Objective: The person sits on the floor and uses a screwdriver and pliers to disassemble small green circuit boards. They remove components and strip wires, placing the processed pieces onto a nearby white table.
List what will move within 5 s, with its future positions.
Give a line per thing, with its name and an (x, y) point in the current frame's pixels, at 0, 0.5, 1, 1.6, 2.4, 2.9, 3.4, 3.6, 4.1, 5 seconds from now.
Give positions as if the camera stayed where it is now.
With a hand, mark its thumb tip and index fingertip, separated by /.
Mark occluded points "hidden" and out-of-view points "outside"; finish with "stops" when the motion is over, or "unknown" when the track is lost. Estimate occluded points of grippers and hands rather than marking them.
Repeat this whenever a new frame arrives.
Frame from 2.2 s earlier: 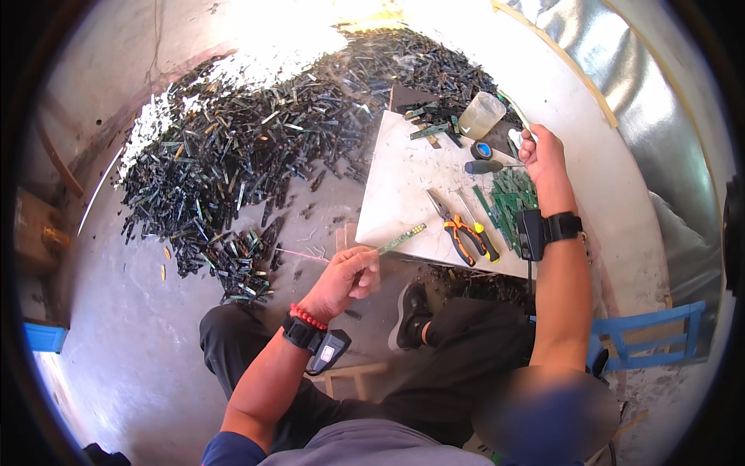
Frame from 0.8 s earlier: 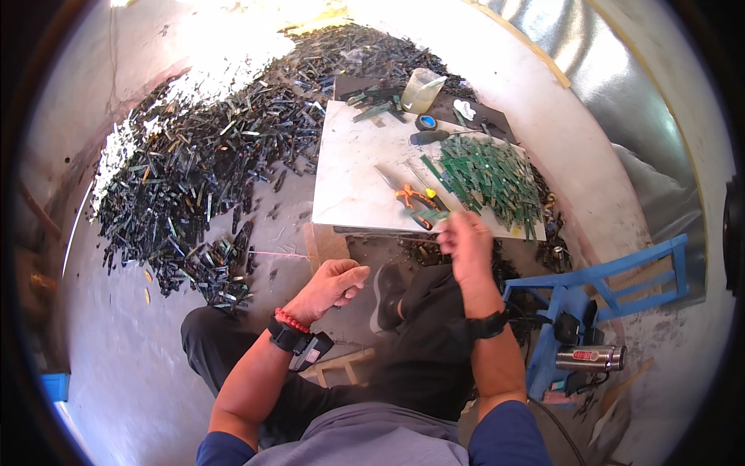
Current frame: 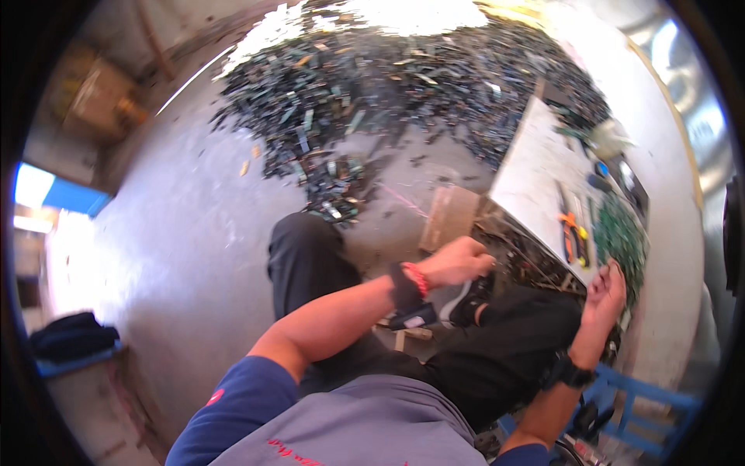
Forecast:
black plastic strip with circuit board: hidden (370, 190) (370, 190) (370, 190) (384, 212) (459, 244) (468, 263) (460, 260) (455, 256) (454, 271)
left hand: (489, 259)/(478, 272) (480, 251)/(469, 261) (477, 261)/(466, 264) (444, 249)/(427, 251) (464, 299)/(447, 299) (442, 216)/(437, 245) (460, 218)/(452, 247) (459, 223)/(448, 246) (461, 219)/(454, 243) (473, 239)/(459, 252)
right hand: (612, 264)/(607, 259) (456, 211)/(452, 218) (384, 228)/(386, 217) (365, 224)/(365, 204) (401, 246)/(392, 239) (464, 287)/(460, 274) (466, 302)/(464, 290) (458, 297)/(457, 286) (473, 276)/(476, 265) (467, 255)/(463, 255)

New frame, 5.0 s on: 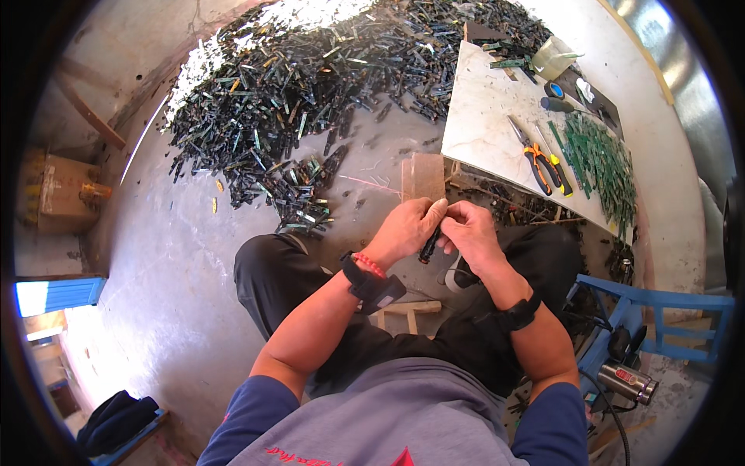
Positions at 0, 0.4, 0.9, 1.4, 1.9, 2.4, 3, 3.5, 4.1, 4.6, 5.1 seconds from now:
black plastic strip with circuit board: (432, 239) (429, 236) (420, 226) (423, 230) (429, 222) (435, 215) (431, 217) (421, 215) (426, 217) (420, 218) (417, 221)
orange and black needle-nose pliers: (533, 153) (533, 153) (533, 153) (533, 153) (533, 153) (533, 153) (533, 153) (533, 153) (532, 154) (531, 186) (454, 261)
left hand: (442, 201)/(434, 218) (438, 196)/(432, 218) (423, 188)/(431, 214) (428, 190)/(434, 221) (430, 186)/(432, 216) (425, 181)/(445, 202) (424, 175)/(435, 211) (416, 172)/(425, 205) stops
right hand: (442, 218)/(439, 220) (449, 217)/(441, 217) (482, 214)/(478, 217) (444, 250)/(437, 262) (426, 253)/(417, 256) (434, 250)/(423, 243) (436, 248)/(419, 254) (546, 175)/(552, 167) (530, 174)/(549, 154) (546, 191)/(516, 198) (474, 293)/(443, 278)

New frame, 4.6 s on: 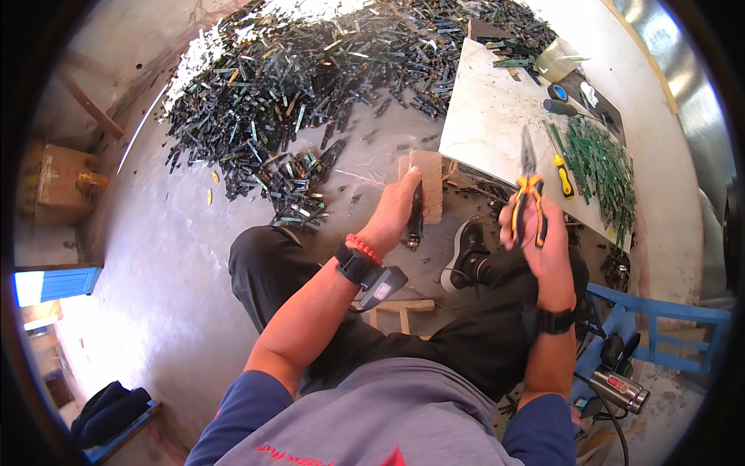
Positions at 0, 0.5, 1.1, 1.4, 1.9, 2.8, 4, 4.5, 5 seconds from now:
black plastic strip with circuit board: (414, 217) (412, 220) (415, 225) (414, 227) (412, 230) (413, 231) (426, 214) (436, 198) (423, 213)
orange and black needle-nose pliers: (530, 189) (447, 264) (443, 265) (442, 265) (447, 264) (444, 264) (458, 250) (449, 255) (455, 250)
left hand: (415, 167)/(424, 201) (414, 171)/(424, 200) (422, 174)/(422, 209) (423, 175)/(419, 212) (422, 180)/(418, 214) (420, 182)/(417, 218) (412, 186)/(408, 219) (408, 183)/(414, 208) (400, 184)/(408, 221)
right hand: (545, 194)/(514, 201) (467, 297)/(435, 279) (458, 288)/(433, 281) (456, 290)/(431, 281) (462, 283)/(437, 281) (454, 281)/(435, 280) (460, 265)/(470, 252) (444, 268)/(435, 271) (453, 267)/(462, 256)

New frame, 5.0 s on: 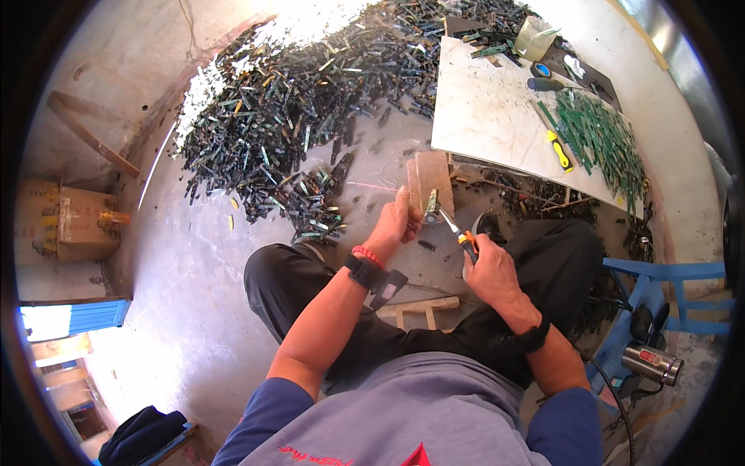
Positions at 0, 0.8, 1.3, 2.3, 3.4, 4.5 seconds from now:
orange and black needle-nose pliers: (463, 240) (463, 235) (461, 244) (462, 252) (455, 261) (460, 247)
left hand: (403, 186)/(418, 220) (429, 204)/(429, 228) (423, 208)/(421, 234) (410, 200)/(424, 240) (423, 205)/(418, 236) (431, 203)/(430, 243)
right hand: (465, 259)/(473, 246) (474, 248)/(478, 241) (463, 260)/(472, 254) (458, 270)/(460, 267) (452, 279)/(450, 284) (464, 262)/(476, 253)

